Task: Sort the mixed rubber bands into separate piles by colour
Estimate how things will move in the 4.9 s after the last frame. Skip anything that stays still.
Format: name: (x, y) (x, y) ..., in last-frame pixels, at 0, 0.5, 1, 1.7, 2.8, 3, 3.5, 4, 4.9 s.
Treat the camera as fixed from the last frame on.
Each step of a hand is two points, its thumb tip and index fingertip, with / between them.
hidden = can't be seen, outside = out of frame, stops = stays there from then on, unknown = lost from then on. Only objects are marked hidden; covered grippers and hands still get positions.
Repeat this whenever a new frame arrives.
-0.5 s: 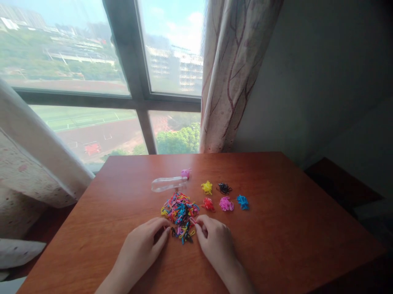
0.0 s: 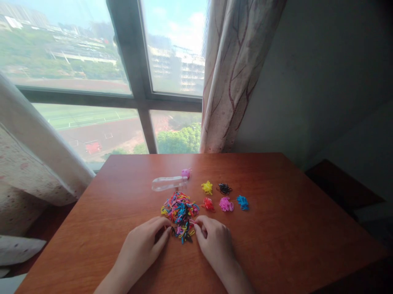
pink rubber band: (193, 222) (193, 222) (195, 223) (196, 222) (231, 207) hidden hidden hidden hidden
black rubber band: hidden hidden hidden hidden hidden hidden (174, 232) (176, 233) (228, 188)
left hand: (169, 230)/(173, 233) (168, 231)/(173, 232) (168, 230)/(173, 232) (169, 231)/(173, 232) (169, 231)/(173, 232) (169, 231)/(173, 232) (170, 234)/(174, 235) (172, 234)/(176, 237) (220, 192)/(221, 194)
right hand: (199, 226)/(196, 228) (199, 225)/(197, 229) (199, 229)/(197, 227) (201, 226)/(199, 229) (233, 208)/(233, 212) (229, 212)/(227, 214) (201, 227)/(198, 230) stops

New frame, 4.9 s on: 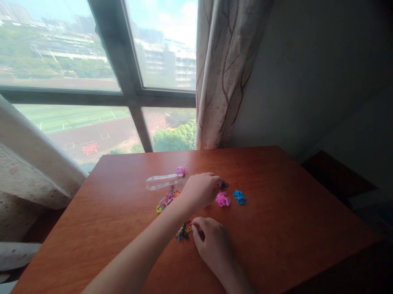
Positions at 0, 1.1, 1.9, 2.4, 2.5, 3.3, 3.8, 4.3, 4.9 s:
black rubber band: hidden hidden (186, 236) (187, 235) (187, 234) (189, 229) (189, 228) (190, 226) (217, 200)
left hand: (215, 189)/(217, 190) (204, 191)/(206, 191) (171, 234)/(175, 236) (170, 235)/(176, 237) (170, 235)/(176, 237) (170, 236)/(176, 237) (170, 235)/(176, 237) (173, 239)/(179, 238) (171, 238)/(179, 238)
right hand: (198, 226)/(194, 230) (198, 228)/(193, 232) (194, 238)/(193, 243) (195, 237)/(191, 241) (195, 235)/(191, 239) (195, 231)/(191, 233) (196, 229)/(193, 232) (195, 228)/(192, 231) (221, 202)/(220, 204)

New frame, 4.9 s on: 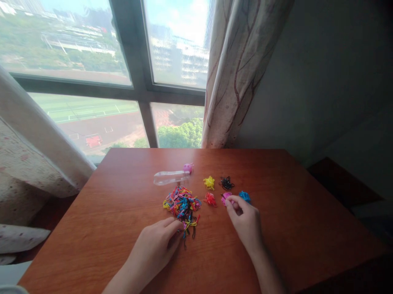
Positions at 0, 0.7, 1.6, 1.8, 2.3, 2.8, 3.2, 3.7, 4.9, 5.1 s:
black rubber band: (223, 198) (227, 184) hidden hidden hidden hidden hidden hidden hidden hidden
yellow rubber band: hidden hidden (193, 219) (203, 192) (206, 179) (206, 180) hidden hidden hidden hidden
left hand: (177, 233)/(184, 233) (176, 232)/(185, 232) (185, 222)/(188, 227) (194, 201)/(197, 203) (204, 185)/(201, 178) (202, 185)/(200, 181) (189, 209)/(190, 211) (180, 248)/(180, 255) (180, 235)/(183, 237) (180, 235)/(183, 238)
right hand: (227, 201)/(225, 203) (230, 187)/(228, 187) (203, 231)/(197, 234) (203, 232)/(197, 235) (203, 231)/(196, 233) (203, 232)/(196, 234) (203, 232)/(196, 234) (202, 231)/(197, 234) (201, 232)/(195, 229) (201, 233)/(195, 233)

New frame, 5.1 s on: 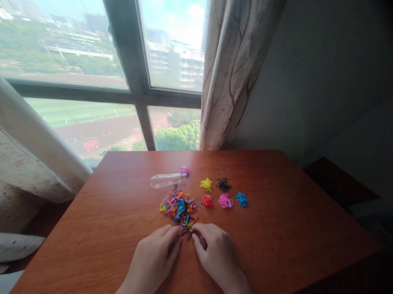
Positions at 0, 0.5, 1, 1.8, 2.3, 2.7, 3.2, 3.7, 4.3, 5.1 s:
black rubber band: (190, 236) (192, 236) (225, 190) hidden hidden hidden hidden hidden hidden hidden
yellow rubber band: hidden hidden hidden hidden (193, 224) (193, 220) (205, 189) (210, 187) hidden hidden
left hand: (177, 238)/(180, 241) (176, 238)/(180, 240) (175, 237)/(178, 240) (176, 236)/(182, 238) (185, 232)/(190, 235) (189, 220)/(192, 223) (202, 190)/(203, 193) (209, 188)/(209, 187) (187, 205)/(188, 207) (176, 240)/(182, 240)
right hand: (198, 236)/(192, 235) (200, 236)/(198, 241) (228, 193)/(226, 195) (218, 201)/(216, 205) (205, 225)/(201, 228) (204, 225)/(200, 229) (204, 226)/(200, 231) (205, 227)/(200, 231) stops

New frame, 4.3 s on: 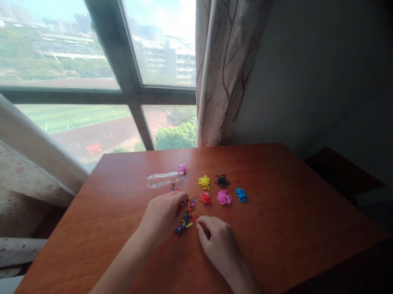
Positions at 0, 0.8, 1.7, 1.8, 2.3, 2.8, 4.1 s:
black rubber band: hidden hidden (189, 229) (199, 221) (222, 181) (228, 179) hidden
left hand: (184, 204)/(185, 206) (174, 239)/(181, 238) (173, 241)/(179, 243) (172, 241)/(180, 242) (172, 242)/(180, 242) (172, 242)/(180, 242) (181, 230)/(184, 233)
right hand: (202, 224)/(198, 229) (202, 227)/(197, 231) (198, 233)/(194, 238) (206, 224)/(203, 228) (226, 182)/(224, 183) (234, 182)/(233, 183) (206, 221)/(202, 223)

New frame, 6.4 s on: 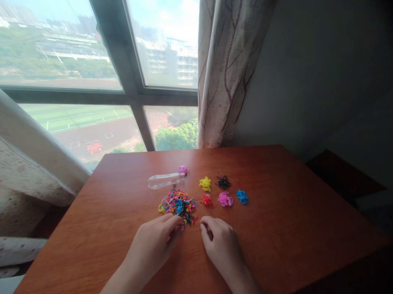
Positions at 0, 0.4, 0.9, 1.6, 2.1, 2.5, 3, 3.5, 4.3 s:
black rubber band: hidden hidden hidden (175, 230) (174, 229) (188, 220) (225, 180) (220, 180) hidden
left hand: (176, 226)/(181, 230) (170, 237)/(174, 240) (169, 236)/(173, 238) (167, 233)/(172, 235) (167, 234)/(172, 235) (168, 234)/(171, 239) (169, 235)/(174, 237) (169, 235)/(175, 236) (188, 227)/(191, 231)
right hand: (206, 226)/(202, 230) (203, 229)/(198, 232) (184, 239)/(181, 242) (180, 234)/(179, 241) (180, 233)/(177, 240) (195, 223)/(189, 227) (228, 181)/(226, 181) (222, 179)/(220, 181) (210, 217)/(205, 219)

